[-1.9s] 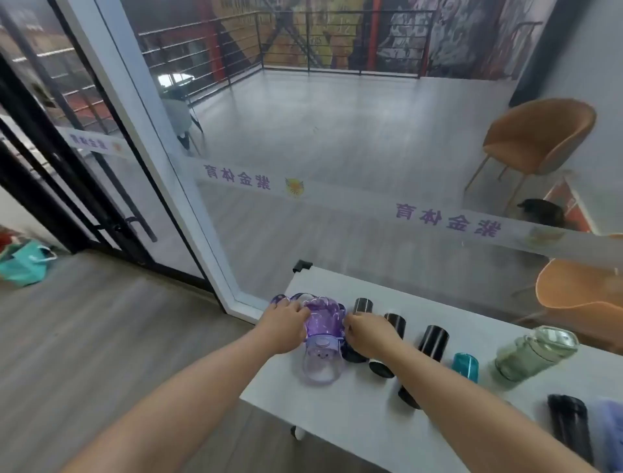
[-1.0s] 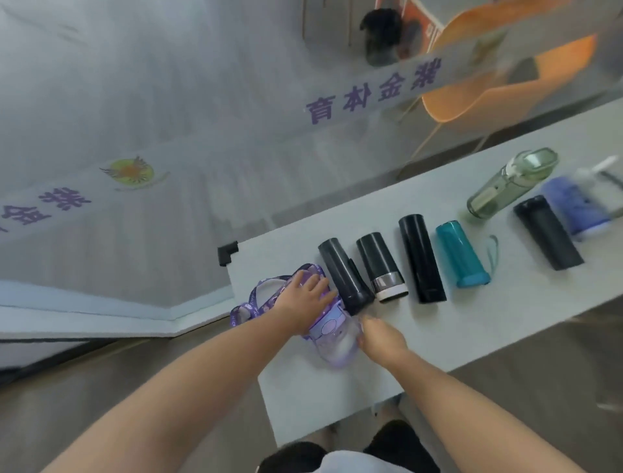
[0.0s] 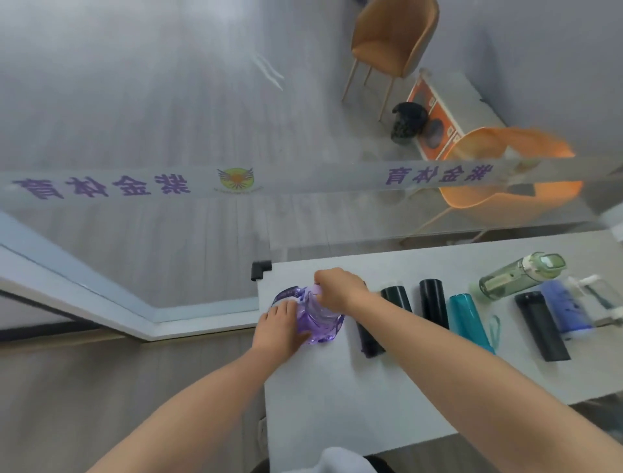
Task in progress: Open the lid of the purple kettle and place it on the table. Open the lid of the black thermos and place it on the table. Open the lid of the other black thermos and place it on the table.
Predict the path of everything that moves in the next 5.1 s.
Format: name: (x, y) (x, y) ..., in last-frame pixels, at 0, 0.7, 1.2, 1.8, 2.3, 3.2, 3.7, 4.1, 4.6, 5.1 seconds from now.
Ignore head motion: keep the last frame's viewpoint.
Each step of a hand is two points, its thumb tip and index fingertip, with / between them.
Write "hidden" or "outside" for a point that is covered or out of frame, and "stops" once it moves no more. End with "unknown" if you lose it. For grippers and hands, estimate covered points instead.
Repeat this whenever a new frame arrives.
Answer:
dark gray bottle with black lid and strap: (369, 338) (369, 338) (366, 317) (374, 334) (375, 316) (370, 319) stops
black thermos with silver band: (397, 300) (397, 300) (397, 300) (397, 300) (397, 300) (398, 316) (422, 322) (416, 305) stops
tall glossy black thermos: (435, 307) (435, 307) (435, 307) (435, 307) (435, 307) (435, 307) (435, 307) (435, 307) (435, 307) (439, 322)
left hand: (312, 332)/(296, 306) (344, 366)/(334, 356) (376, 354)/(365, 340) (384, 340)/(368, 321) (376, 334)/(371, 321) (410, 351)/(399, 346) (440, 334)/(436, 319) (435, 338)/(431, 330) (446, 358)/(442, 356) (447, 367)/(443, 346)
right hand: (320, 291)/(321, 287) (380, 325)/(374, 304) (391, 350)/(381, 333) (386, 334)/(381, 324) (399, 309)/(399, 320) (416, 350)/(410, 312) (448, 321)/(435, 310) (469, 317)/(467, 327) (464, 360)/(458, 338) (459, 366)/(456, 330)

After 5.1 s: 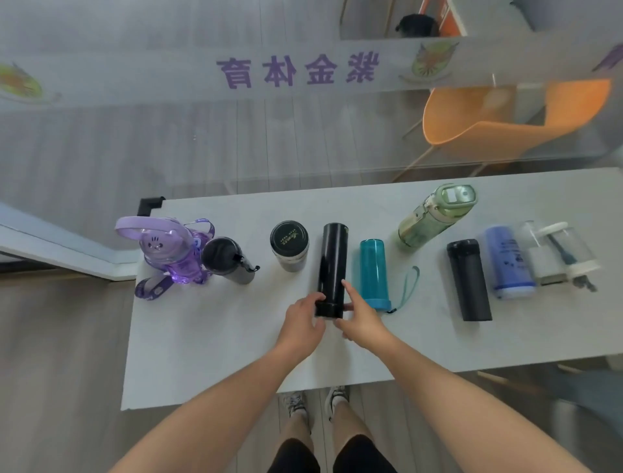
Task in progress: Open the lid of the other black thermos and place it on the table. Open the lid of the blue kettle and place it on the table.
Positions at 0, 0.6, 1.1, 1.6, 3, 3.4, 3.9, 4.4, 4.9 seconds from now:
tall glossy black thermos: (332, 270) (352, 246) (351, 237) stops
matte black flask: (469, 280) (469, 280) (469, 280) (469, 280) (469, 280) (466, 280) (499, 263) (512, 272) (478, 257)
left hand: (320, 319)/(323, 296) (342, 259)/(350, 239) (353, 285)/(356, 271) (377, 306)/(370, 291) (476, 270)/(459, 260) (464, 253)/(453, 252) (503, 266)/(488, 242) (534, 293)/(527, 262) (504, 280)/(491, 245)
right hand: (332, 319)/(343, 279) (367, 249)/(363, 242) (410, 276)/(402, 288) (380, 304)/(388, 279) (505, 266)/(497, 255) (477, 253)/(467, 237) (515, 263)/(511, 236) (546, 283)/(539, 269) (584, 296)/(581, 302)

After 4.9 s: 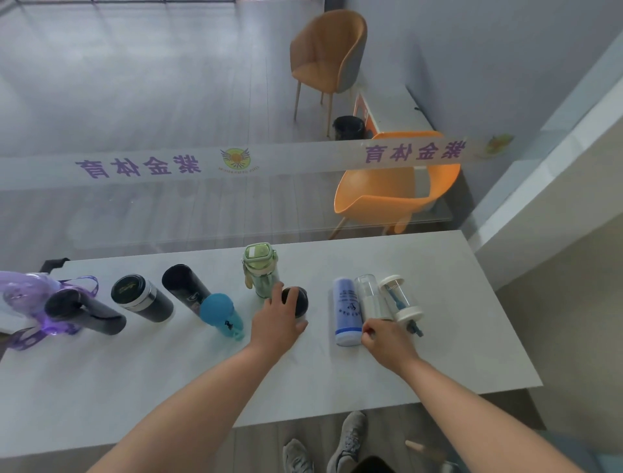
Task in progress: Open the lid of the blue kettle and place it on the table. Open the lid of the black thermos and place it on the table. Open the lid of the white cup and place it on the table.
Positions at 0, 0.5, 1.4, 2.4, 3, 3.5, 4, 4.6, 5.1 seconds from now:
clear glass cup with metal lid: (372, 300) (372, 300) (372, 300) (374, 303) (384, 314) (387, 295) stops
clear cup with white lid and blue straw: (401, 300) (401, 300) (401, 300) (401, 300) (401, 300) (401, 300) (402, 301) (426, 311) (432, 301)
left hand: (304, 321)/(293, 292) (340, 343)/(333, 325) (348, 332)/(347, 323) (380, 344)/(368, 325) (395, 342)/(385, 321) (393, 331)/(391, 303) (403, 340)/(392, 328) (431, 344)/(429, 325) (425, 330)/(431, 309)
right hand: (367, 334)/(365, 340) (364, 344)/(363, 328) (361, 326)/(362, 315) (394, 328)/(383, 308) (398, 327)/(393, 311) (408, 296)/(406, 296) (424, 319)/(422, 304) (447, 319)/(446, 305) (454, 309)/(451, 297)

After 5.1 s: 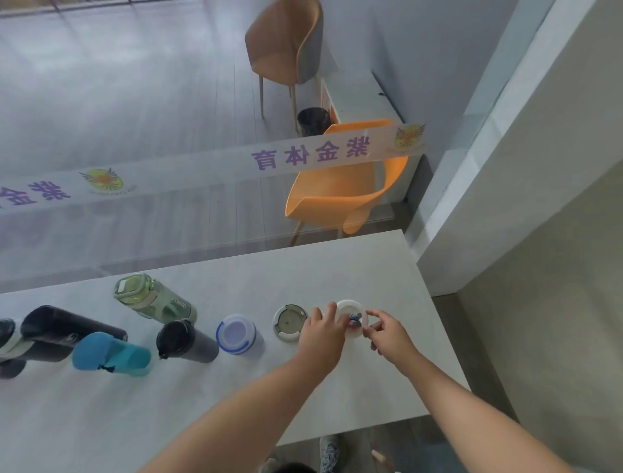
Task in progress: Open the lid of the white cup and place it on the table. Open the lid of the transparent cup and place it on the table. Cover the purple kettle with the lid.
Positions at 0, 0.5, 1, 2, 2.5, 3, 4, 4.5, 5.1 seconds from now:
left hand: (332, 355)/(340, 330) (315, 341)/(327, 323) (311, 349)/(317, 335) outside outside outside outside outside outside
right hand: (365, 329)/(365, 314) (365, 331)/(363, 338) (364, 341)/(362, 350) outside outside outside outside outside outside

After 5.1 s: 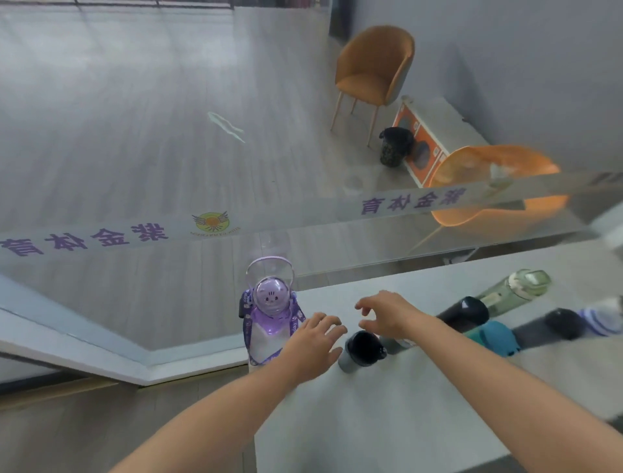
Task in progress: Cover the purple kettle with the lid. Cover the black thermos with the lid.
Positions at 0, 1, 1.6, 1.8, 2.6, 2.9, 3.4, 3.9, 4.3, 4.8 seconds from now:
dark gray bottle with black lid and strap: (361, 351) (336, 304) (327, 295) stops
black thermos with silver band: (394, 344) (394, 344) (394, 344) (394, 344) (405, 331) (393, 320) (372, 292) stops
left hand: (341, 349)/(343, 331) (333, 318)/(330, 301) (321, 307)/(321, 287) (320, 305)/(320, 283) (403, 348)/(406, 331) (393, 331)/(398, 320) (374, 298)/(376, 288) (377, 298)/(378, 282) (447, 313)/(446, 298) (469, 316)/(461, 299)
right hand: (359, 321)/(355, 306) (349, 310)/(343, 289) (339, 298)/(330, 272) (338, 295)/(328, 268) (426, 344)/(418, 317) (415, 327)/(405, 303) (391, 296)/(382, 272) (392, 289)/(382, 257) (475, 291)/(468, 264) (474, 317)/(463, 296)

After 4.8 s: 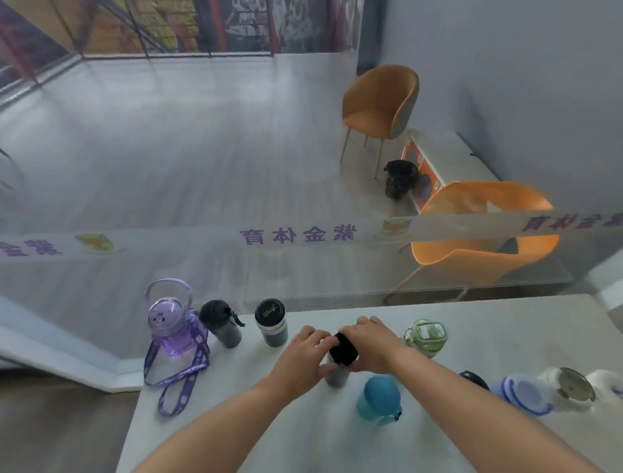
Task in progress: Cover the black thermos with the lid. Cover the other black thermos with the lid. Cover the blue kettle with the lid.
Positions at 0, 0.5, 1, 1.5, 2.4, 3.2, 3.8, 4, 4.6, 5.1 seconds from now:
tall glossy black thermos: (341, 357) (326, 315) stops
teal bottle with blue lid: (380, 399) (380, 399) (380, 399) (380, 399) (378, 343) (381, 321) (387, 319) (379, 319) stops
light green bottle: (425, 338) (425, 338) (425, 338) (425, 338) (418, 337) (424, 313) (427, 312) stops
matte black flask: (471, 382) (471, 382) (471, 382) (471, 382) (471, 382) (471, 382) (471, 382) (471, 382) (467, 381) (485, 326)
left hand: (338, 363)/(336, 343) (320, 324)/(318, 306) (318, 324)/(318, 302) (366, 385)/(371, 357) (379, 352)/(379, 325) (385, 326)/(382, 300) (408, 331)/(402, 310) (451, 361)/(443, 340) (481, 399)/(469, 367) (481, 332)/(485, 317)
right hand: (343, 365)/(342, 340) (327, 322)/(326, 304) (328, 319)/(324, 296) (378, 334)/(371, 308) (430, 335)/(411, 309) (438, 311)/(421, 290) (443, 317)/(430, 275) (475, 323)/(471, 295) (492, 394)/(464, 365) (506, 331)/(487, 310)

